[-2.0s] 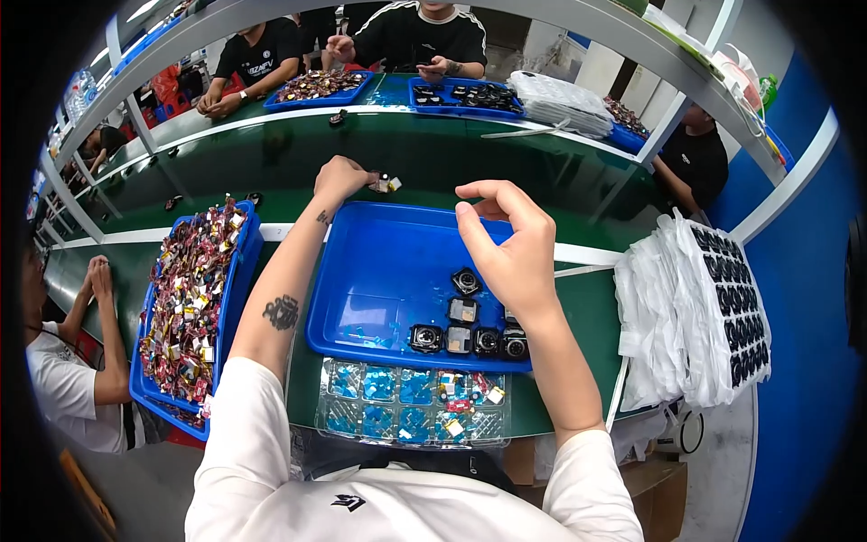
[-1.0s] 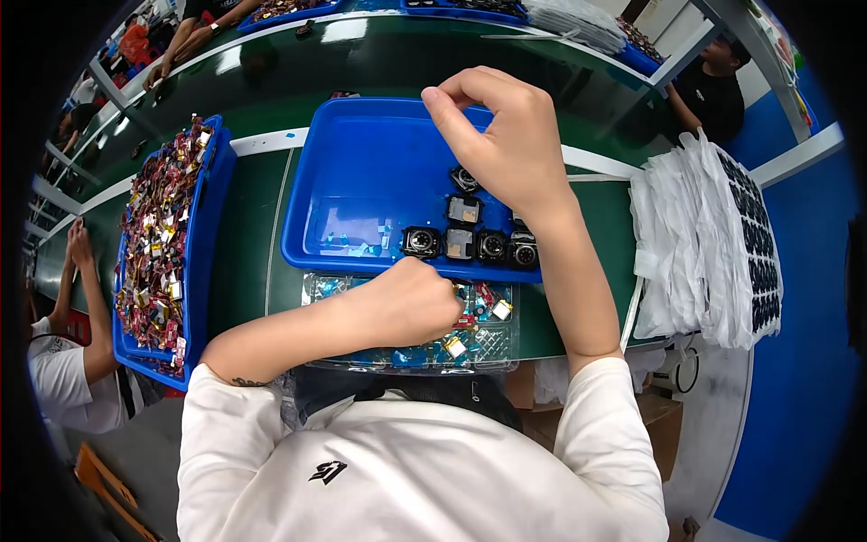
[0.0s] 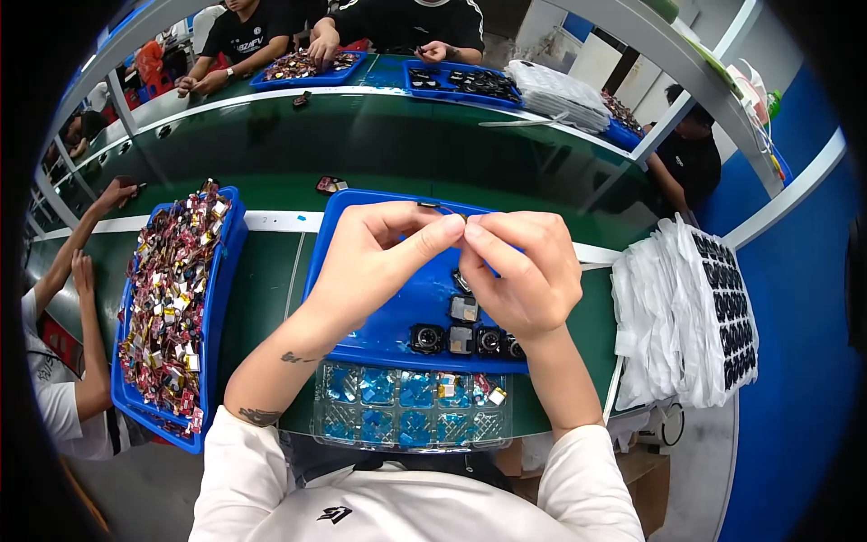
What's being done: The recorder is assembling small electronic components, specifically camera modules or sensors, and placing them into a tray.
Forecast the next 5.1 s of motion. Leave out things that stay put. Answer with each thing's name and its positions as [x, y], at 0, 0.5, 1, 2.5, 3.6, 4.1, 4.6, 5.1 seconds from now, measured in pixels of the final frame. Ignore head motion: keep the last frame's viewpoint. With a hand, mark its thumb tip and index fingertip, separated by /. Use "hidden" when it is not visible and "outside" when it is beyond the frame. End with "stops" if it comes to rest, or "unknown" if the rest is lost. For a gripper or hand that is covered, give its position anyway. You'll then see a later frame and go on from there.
red circuit board with battery: [447, 213] [438, 238] [411, 238] [379, 228] [367, 226] [395, 236] stops
black square camera housing: [428, 339] [428, 339] [428, 339] [423, 337] [425, 248] [444, 225] stops
left hand: [456, 225]/[453, 235] [449, 249]/[443, 240] [453, 238]/[454, 236] [427, 214]/[425, 214] [412, 210]/[409, 214] [422, 219]/[420, 221] [424, 217]/[425, 213] [426, 216]/[425, 208]
right hand: [466, 233]/[474, 226] [454, 233]/[472, 219] [472, 221]/[467, 209] [436, 323]/[443, 297] [425, 234]/[426, 223] [445, 220]/[445, 191] [439, 226]/[439, 196] [445, 217]/[441, 197]

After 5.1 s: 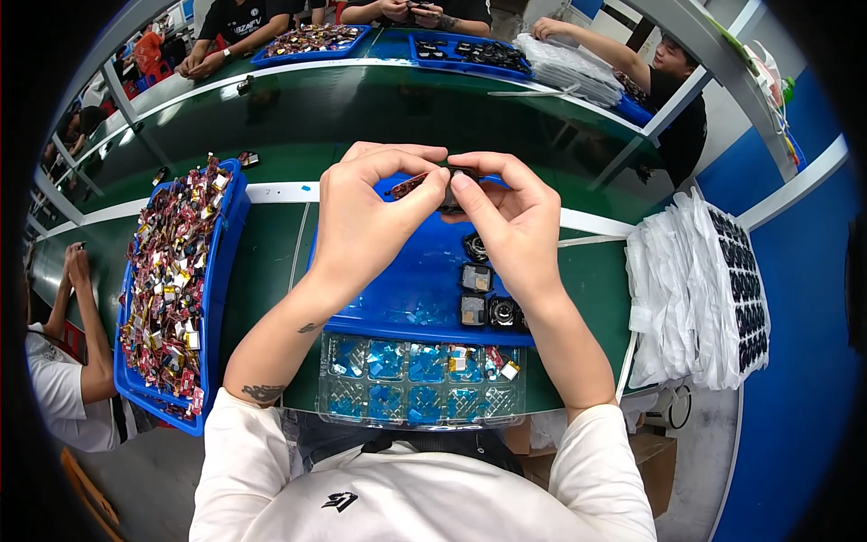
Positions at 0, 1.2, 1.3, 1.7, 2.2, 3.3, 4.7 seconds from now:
red circuit board with battery: [406, 187] [447, 165] [493, 165] [494, 163] [488, 166] [353, 153] [266, 153]
black square camera housing: [458, 188] [466, 161] [514, 163] [511, 166] [503, 170] [358, 154] [269, 154]
left hand: [438, 178]/[436, 170] [458, 182]/[444, 181] [465, 182]/[447, 178] [470, 187]/[462, 181] [464, 185]/[461, 186] [343, 147]/[327, 151] [502, 250]/[498, 242]
right hand: [458, 178]/[454, 158] [475, 185]/[491, 174] [482, 181]/[498, 172] [486, 176]/[497, 166] [484, 181]/[480, 164] [560, 156]/[541, 150] [488, 262]/[491, 202]

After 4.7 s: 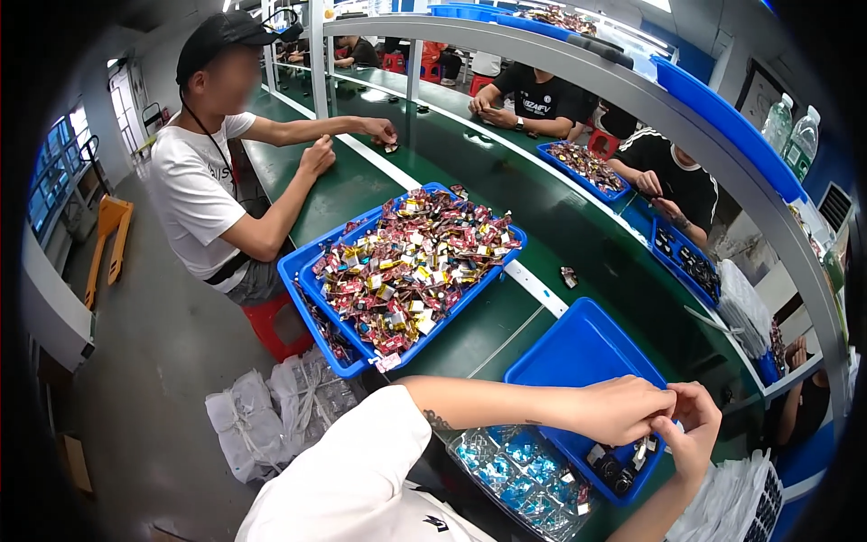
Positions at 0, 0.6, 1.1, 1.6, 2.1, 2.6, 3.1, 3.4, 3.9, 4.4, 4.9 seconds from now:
red circuit board with battery: [653, 434] [654, 385] [662, 398] [671, 383] [653, 369] [648, 360] [649, 372] [640, 357] [634, 347] [642, 348] [641, 350]
black square camera housing: [621, 418] [621, 418] [621, 418] [621, 418] [621, 418] [621, 418] [621, 418] [621, 418] [622, 418] [666, 373] [663, 367]
left hand: [654, 426]/[655, 420] [663, 370]/[665, 363] [660, 384]/[659, 377] [650, 375]/[654, 368] [648, 375]/[651, 365] [654, 375]/[654, 370] [654, 390]/[648, 387] [652, 373]/[643, 371] [646, 358]/[638, 357] [655, 358]/[651, 360] [652, 357]/[651, 359]
right hand: [648, 427]/[667, 395] [655, 392]/[670, 375] [662, 399]/[674, 391] [674, 383]/[680, 380] [674, 385]/[680, 374] [677, 380]/[679, 371] [658, 394]/[661, 397] [668, 384]/[674, 389] [623, 412]/[642, 401] [656, 393]/[673, 360] [649, 387]/[672, 356]

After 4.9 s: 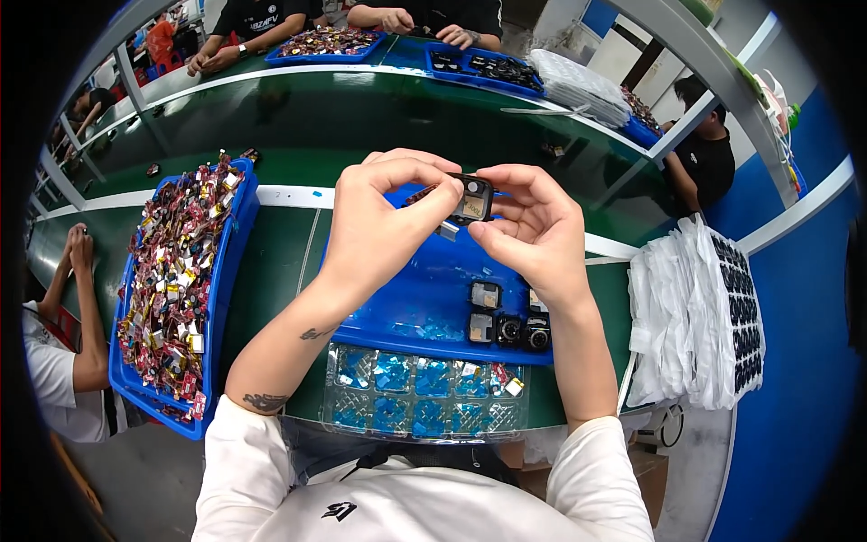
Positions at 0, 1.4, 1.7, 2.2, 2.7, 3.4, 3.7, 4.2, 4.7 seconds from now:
red circuit board with battery: [421, 195] [495, 197] [484, 192] [359, 154] [334, 160] stops
black square camera housing: [469, 198] [506, 200] [493, 196] [369, 156] [342, 162] stops
red circuit board with battery: [500, 374] [500, 374] [500, 374] [500, 374] [493, 372] [514, 332] [503, 313] [489, 273] [468, 232]
left hand: [452, 191]/[454, 193] [473, 204]/[470, 198] [456, 187]/[448, 186] [352, 149]/[339, 146] [473, 381]/[487, 372] [521, 336]/[515, 327] [509, 292]/[515, 291] [488, 251]/[481, 263] [482, 256]/[473, 214]
right hand: [473, 230]/[483, 173] [501, 200]/[506, 181] [528, 185]/[526, 174] [612, 170]/[604, 163] [611, 187]/[605, 183] [549, 303]/[528, 265] [526, 313]/[522, 291] [503, 251]/[505, 211] [494, 229]/[504, 200]

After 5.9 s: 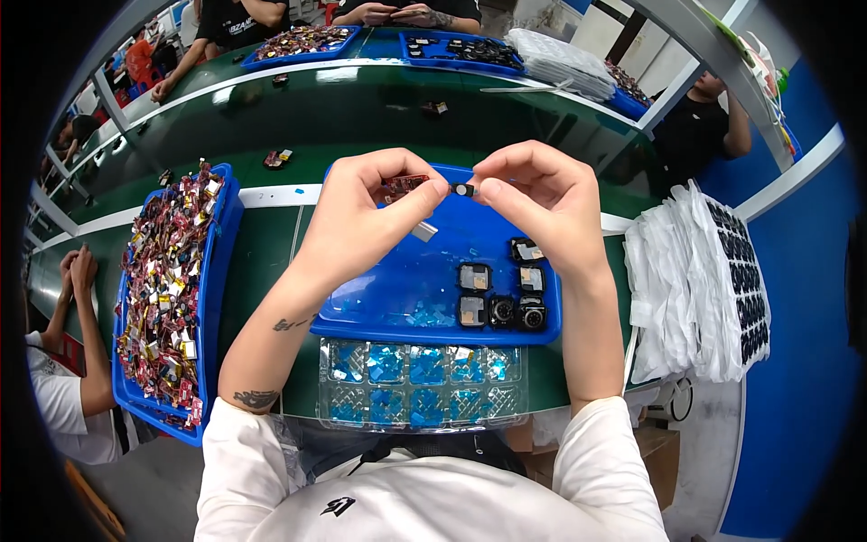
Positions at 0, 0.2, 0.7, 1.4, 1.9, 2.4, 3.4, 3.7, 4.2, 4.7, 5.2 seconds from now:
red circuit board with battery: [400, 188] [407, 185] [383, 166] [395, 187] [399, 189] [399, 194] [456, 188] [451, 178] [374, 133] [342, 143] [308, 155]
black square camera housing: [473, 276] [473, 276] [473, 276] [450, 217] [446, 201] [442, 204] [476, 184] [466, 182] [387, 138] [352, 145] [314, 155]
left hand: [447, 190]/[446, 192] [444, 187]/[444, 188] [419, 166]/[419, 171] [431, 191]/[426, 191] [423, 190]/[419, 186] [421, 192]/[418, 189] [441, 197]/[440, 192] [438, 182]/[431, 175] [371, 133]/[355, 136] [437, 196]/[416, 193] [446, 360]/[438, 353]
right hand: [483, 186]/[480, 173] [478, 190]/[476, 190] [491, 204]/[503, 204] [457, 210]/[455, 197] [443, 212]/[436, 169] [439, 212]/[431, 169] [469, 178]/[466, 158] [463, 181]/[465, 159] [534, 139]/[538, 118] [523, 139]/[527, 160] [500, 160]/[503, 162]

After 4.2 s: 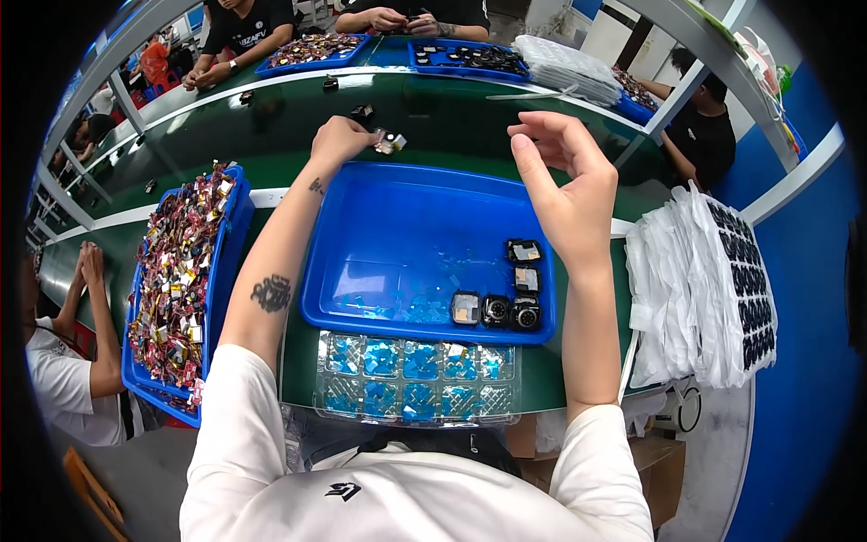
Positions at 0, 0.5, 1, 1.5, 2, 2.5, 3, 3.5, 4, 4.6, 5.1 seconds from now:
red circuit board with battery: [379, 138] [349, 147] [317, 157] stops
black square camera housing: [392, 142] [358, 149] [322, 158] stops
red circuit board with battery: hidden hidden hidden hidden [452, 306] [467, 190] [454, 213] [440, 189] [401, 193] [395, 195] [380, 194]
left hand: [378, 138]/[363, 141] [436, 197]/[417, 194] [442, 355]/[434, 348] [434, 352]/[430, 344] [432, 286]/[427, 281] [430, 180]/[434, 183] [429, 205]/[434, 205] [426, 201]/[413, 196] [432, 201]/[427, 198] [434, 209]/[427, 211] [416, 201]/[409, 206]
right hand: [519, 139]/[524, 119] [508, 138]/[515, 160] [485, 159]/[491, 161] [466, 178]/[475, 177] [459, 273]/[454, 263] [480, 204]/[469, 189] [470, 201]/[464, 191] [461, 193]/[456, 169] [456, 192]/[457, 173] [463, 184]/[476, 172] [481, 302]/[477, 280]

